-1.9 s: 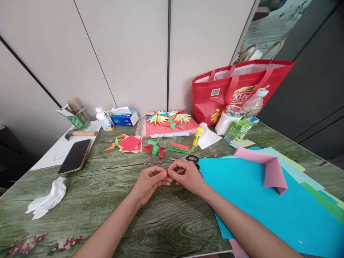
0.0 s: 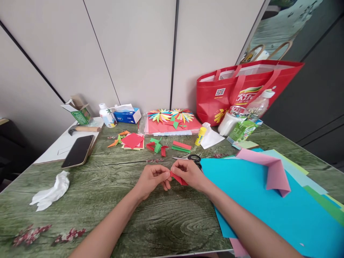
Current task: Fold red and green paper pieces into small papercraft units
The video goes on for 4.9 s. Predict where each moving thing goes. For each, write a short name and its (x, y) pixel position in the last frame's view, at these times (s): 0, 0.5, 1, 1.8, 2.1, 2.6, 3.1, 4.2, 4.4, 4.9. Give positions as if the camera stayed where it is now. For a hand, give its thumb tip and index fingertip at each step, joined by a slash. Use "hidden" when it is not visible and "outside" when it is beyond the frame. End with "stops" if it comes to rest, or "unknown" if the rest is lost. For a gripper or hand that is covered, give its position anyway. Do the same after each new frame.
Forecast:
red folded paper piece: (178, 178) (175, 177) (175, 178) (174, 174) (174, 174) (177, 179) (177, 177) (170, 172) (174, 171) (176, 169)
left hand: (173, 174)/(172, 179) (172, 172)/(170, 178) (169, 172)/(166, 179) (171, 172)/(170, 178) (171, 172)/(169, 181) (174, 175)/(172, 183) (170, 169)/(170, 180) (170, 171)/(167, 179) (171, 170)/(169, 177) (171, 169)/(168, 171)
right hand: (171, 168)/(174, 174) (170, 171)/(170, 174) (170, 171)/(170, 175) (171, 168)/(170, 172) (172, 169)/(170, 173) (172, 171)/(175, 175) (171, 168)/(174, 173) (172, 168)/(173, 173) (171, 168)/(172, 172) (171, 173)/(168, 163)

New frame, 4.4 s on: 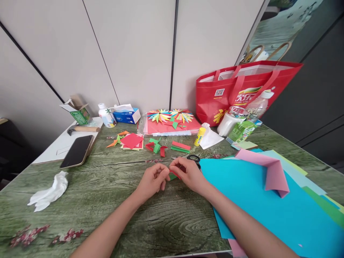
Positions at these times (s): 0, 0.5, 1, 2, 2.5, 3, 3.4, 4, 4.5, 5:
red folded paper piece: (173, 171) (175, 169) (171, 169) (167, 168) (168, 171) (170, 173) (168, 170) stops
left hand: (170, 170)/(168, 177) (170, 169)/(167, 171) (169, 168)/(169, 170) (170, 168)/(167, 172) (168, 169)/(164, 169) (168, 169)/(166, 169) (168, 168)/(168, 171) (170, 173)/(169, 174) (169, 171)/(168, 172) (168, 171)/(167, 170)
right hand: (170, 169)/(171, 173) (170, 173)/(167, 164) (170, 171)/(172, 164) (169, 168)/(168, 166) (169, 169)/(167, 168) (169, 169)/(169, 169) (171, 169)/(169, 169) (170, 171)/(169, 173) (169, 171)/(167, 172) (169, 170)/(167, 170)

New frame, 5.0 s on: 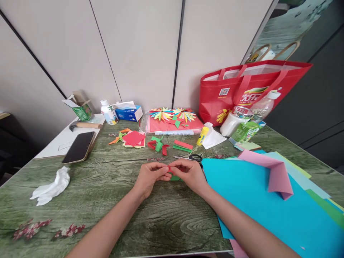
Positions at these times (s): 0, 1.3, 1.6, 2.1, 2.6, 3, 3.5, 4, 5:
red folded paper piece: (170, 170) (170, 170) (173, 173) (174, 174) (176, 175) (174, 176) (170, 171) (170, 166) (173, 169)
left hand: (171, 169)/(169, 168) (171, 172)/(168, 171) (173, 173)/(170, 173) (173, 173)/(170, 173) (173, 171)/(174, 175) (176, 175)/(174, 178) (172, 169)/(170, 173) (168, 164)/(167, 168) (173, 170)/(171, 170)
right hand: (171, 168)/(169, 168) (171, 170)/(168, 167) (172, 171)/(171, 172) (171, 170)/(170, 173) (172, 167)/(173, 172) (171, 170)/(173, 175) (170, 169)/(169, 169) (170, 172)/(172, 162) (171, 168)/(174, 170)

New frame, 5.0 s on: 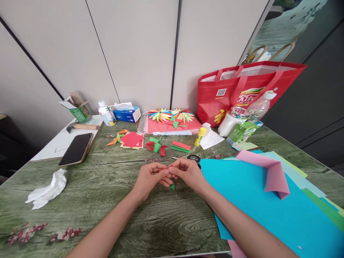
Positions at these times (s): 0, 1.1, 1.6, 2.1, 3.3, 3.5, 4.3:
red folded paper piece: (170, 171) (167, 165) (170, 169) (171, 169) (153, 157) stops
black-handled scissors: (190, 158) (190, 158) (190, 158) (190, 158) (174, 166) stops
left hand: (171, 171)/(169, 171) (168, 167)/(168, 168) (173, 172)/(172, 174) (172, 173)/(173, 179) (159, 161)/(157, 159) (159, 161)/(157, 159) (161, 163)/(158, 160)
right hand: (169, 170)/(171, 171) (168, 170)/(170, 168) (170, 166)/(171, 165) (171, 165)/(171, 165) (173, 176)/(169, 159) (172, 176)/(167, 161) (174, 172)/(168, 161)

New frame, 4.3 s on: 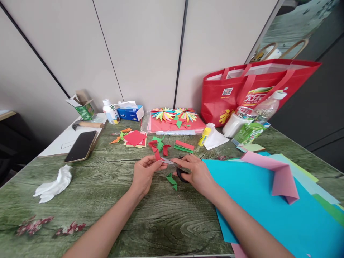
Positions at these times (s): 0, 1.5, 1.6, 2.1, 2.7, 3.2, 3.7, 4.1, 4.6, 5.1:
red folded paper piece: (158, 157) (162, 161) (163, 160) (159, 158) (161, 159) (167, 165) (167, 162) (170, 162) (172, 167) (168, 163)
green folded paper piece: (172, 181) (172, 181) (172, 181) (172, 181) (171, 163) (173, 157) (182, 153) (177, 157) (180, 160) (170, 167)
black-handled scissors: (176, 167) (186, 163) (187, 163) (190, 156) stops
left hand: (164, 162)/(161, 159) (165, 165)/(167, 165) (166, 164)/(167, 166) (165, 163)/(163, 164) (165, 165)/(164, 164) (167, 170)/(170, 169) (168, 167)/(169, 168) (165, 167)/(169, 164) (172, 169)/(175, 169) (171, 167)/(171, 165)
right hand: (177, 172)/(171, 161) (193, 171)/(187, 158) (193, 171)/(187, 158) (175, 177)/(179, 178) (178, 161)/(179, 162) (178, 164)/(182, 163) (183, 155)/(185, 156) (178, 161)/(178, 161) (174, 164)/(176, 163) (172, 168)/(174, 166)

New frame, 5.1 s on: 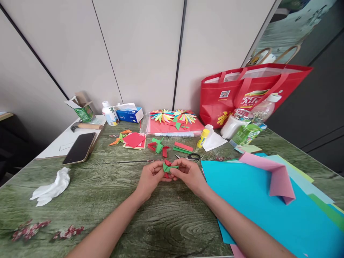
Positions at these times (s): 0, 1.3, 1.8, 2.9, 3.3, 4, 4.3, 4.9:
red folded paper piece: (168, 164) (168, 170) (167, 172) (165, 167) stops
left hand: (170, 169)/(170, 167) (170, 169)/(170, 167) (170, 170)/(170, 168) (165, 166)/(162, 166) (167, 167)/(163, 168) stops

